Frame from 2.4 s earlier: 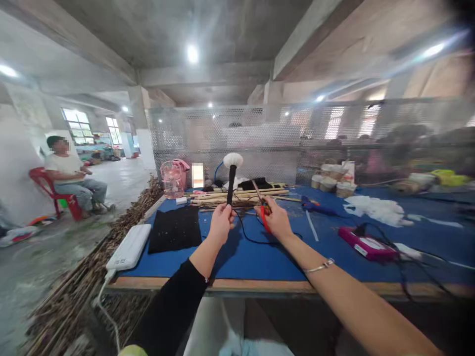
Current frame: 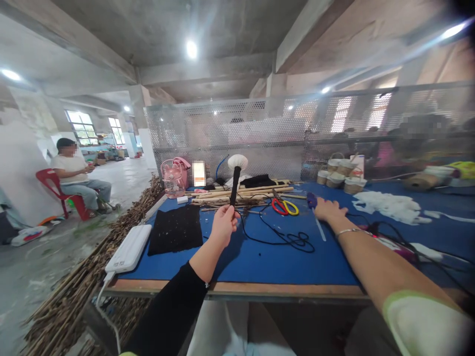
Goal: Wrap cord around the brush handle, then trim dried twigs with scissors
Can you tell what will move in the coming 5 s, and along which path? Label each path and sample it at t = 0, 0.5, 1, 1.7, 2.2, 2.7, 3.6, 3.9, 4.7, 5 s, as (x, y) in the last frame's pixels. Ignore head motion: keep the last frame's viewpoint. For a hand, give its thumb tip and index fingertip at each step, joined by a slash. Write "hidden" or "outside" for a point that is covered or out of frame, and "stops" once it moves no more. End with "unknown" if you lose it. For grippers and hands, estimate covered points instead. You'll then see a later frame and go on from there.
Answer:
black-wrapped brush with white head: (235, 181) (241, 183) (244, 183) (244, 182) (245, 183) (246, 182) (246, 183) (241, 182) (229, 183) (232, 181)
scissors with red and yellow handles: (281, 204) (281, 204) (281, 204) (281, 204) (281, 204) (281, 204) (281, 204) (285, 202) (263, 216) (263, 215)
blue hot glue gun: (315, 203) (300, 204) (272, 206) (274, 206) (275, 205) (275, 206) (309, 195) (314, 202) stops

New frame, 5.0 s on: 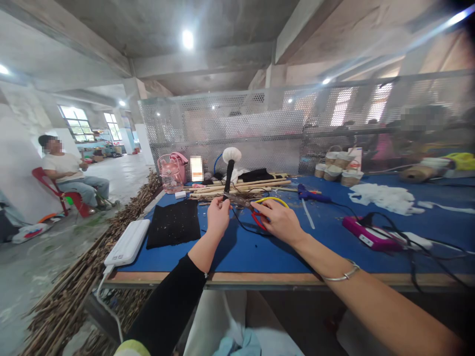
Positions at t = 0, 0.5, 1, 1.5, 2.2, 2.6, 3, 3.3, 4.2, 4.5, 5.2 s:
black-wrapped brush with white head: (229, 175) (232, 174) (228, 174) (231, 174) (238, 176) (242, 181) (254, 186) (260, 190) (258, 188) (256, 186) (164, 187)
scissors with red and yellow handles: (255, 206) (257, 205) (258, 207) (259, 206) (266, 203) (270, 200) (281, 198) (285, 196) (299, 195) (281, 203) (252, 229)
left hand: (229, 199)/(228, 198) (231, 198)/(230, 199) (229, 198)/(227, 199) (230, 199)/(229, 199) (236, 199)/(233, 202) (238, 202)/(235, 205) (245, 208)/(240, 210) (247, 210)/(241, 213) (245, 209)/(240, 213) (244, 209)/(240, 211) (167, 227)/(168, 222)
right hand: (264, 215)/(252, 204) (264, 215)/(253, 203) (265, 217)/(253, 205) (265, 216)/(254, 204) (271, 211)/(260, 201) (277, 206)/(263, 198) (283, 202)/(270, 197) (290, 203)/(274, 196) (295, 202)/(283, 190) (281, 208)/(268, 196) (248, 229)/(240, 219)

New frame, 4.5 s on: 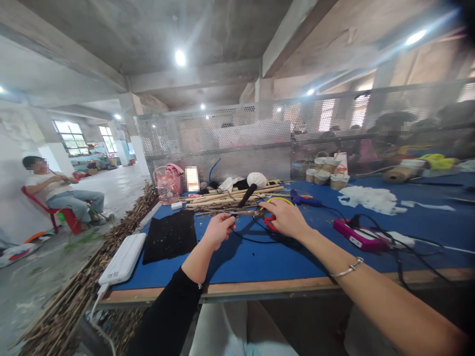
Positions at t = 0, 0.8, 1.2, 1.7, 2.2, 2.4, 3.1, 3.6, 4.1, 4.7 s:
black-wrapped brush with white head: (247, 195) (161, 200) (166, 206) (170, 205) (165, 204) (178, 204) (250, 226) stops
scissors with red and yellow handles: (264, 212) (244, 234) (202, 241) (235, 241) (240, 240) (239, 240) (272, 221) (256, 245) (222, 265) (219, 281)
black cloth square: (170, 235) (170, 235) (170, 235) (170, 235) (170, 235) (170, 235) (170, 235) (170, 235) (190, 244) (194, 250)
left hand: (238, 217)/(234, 219) (163, 239)/(164, 234) (166, 234)/(170, 236) (169, 234)/(172, 236) (165, 233)/(162, 239) (174, 234)/(171, 240) (253, 240)/(247, 243) (178, 245)/(162, 258) (192, 239)/(192, 235) (193, 239)/(193, 244)
right hand: (273, 214)/(261, 203) (242, 237)/(235, 227) (204, 248)/(196, 238) (238, 256)/(226, 238) (246, 225)/(231, 244) (249, 217)/(231, 246) (299, 201)/(256, 222) (271, 225)/(243, 245) (238, 243)/(208, 265) (225, 263)/(206, 283)

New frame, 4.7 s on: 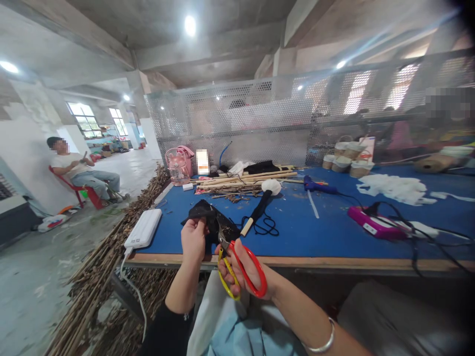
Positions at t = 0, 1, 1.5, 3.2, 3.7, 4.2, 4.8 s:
scissors with red and yellow handles: (230, 252) (222, 229) (220, 232) (256, 228) (281, 233) (278, 238) (276, 236)
black cloth square: (210, 222) (203, 225) (200, 222) (199, 219) (196, 220) (190, 209) (191, 209)
left hand: (206, 216)/(205, 220) (202, 215)/(203, 212) (202, 218)/(200, 214) (188, 212)/(185, 214) (184, 216)/(183, 214) (207, 197)/(203, 205) (259, 211)/(253, 219)
right hand: (236, 237)/(217, 254) (213, 249)/(224, 223) (209, 251)/(222, 238) (246, 251)/(255, 219) (274, 249)/(281, 224) (275, 251)/(279, 225) (270, 252)/(274, 225)

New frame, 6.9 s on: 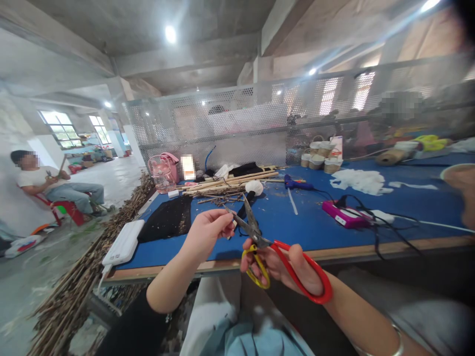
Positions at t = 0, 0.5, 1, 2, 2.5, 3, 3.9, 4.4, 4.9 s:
scissors with red and yellow handles: (263, 245) (261, 246) (260, 248) (261, 248) (262, 253) (258, 256) (250, 274) (256, 274) (255, 275)
left hand: (235, 215)/(237, 218) (233, 214)/(236, 216) (233, 217)/(234, 219) (236, 220)/(237, 221) (238, 222)/(239, 223) (234, 224)/(237, 227) (250, 263)/(254, 274) (255, 274)/(260, 273) (255, 277)/(259, 289)
right hand: (298, 244)/(245, 249) (294, 254)/(245, 247) (295, 261)/(243, 251) (301, 262)/(246, 254) (302, 272)/(246, 254) (271, 281)/(247, 253) (277, 282)/(260, 286) (255, 238)/(247, 238) (259, 228)/(251, 244)

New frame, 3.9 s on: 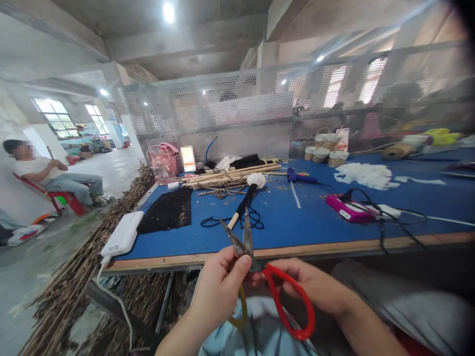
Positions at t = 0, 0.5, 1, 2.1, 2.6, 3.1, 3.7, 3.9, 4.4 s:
scissors with red and yellow handles: (253, 267) (260, 268) (258, 268) (250, 257) (243, 257) (244, 258) (243, 265) stops
left hand: (254, 257)/(257, 267) (258, 267)/(264, 266) (259, 270)/(262, 282) (248, 253)/(250, 257) (231, 224)/(233, 222) (231, 227)/(233, 223) (228, 228)/(232, 227) (231, 231)/(232, 224) (225, 228)/(230, 228)
right hand: (282, 276)/(263, 279) (260, 231)/(251, 231) (265, 220)/(255, 237) (252, 263)/(244, 261) (245, 266)/(248, 279) (246, 267)/(250, 285) (246, 273)/(251, 294) stops

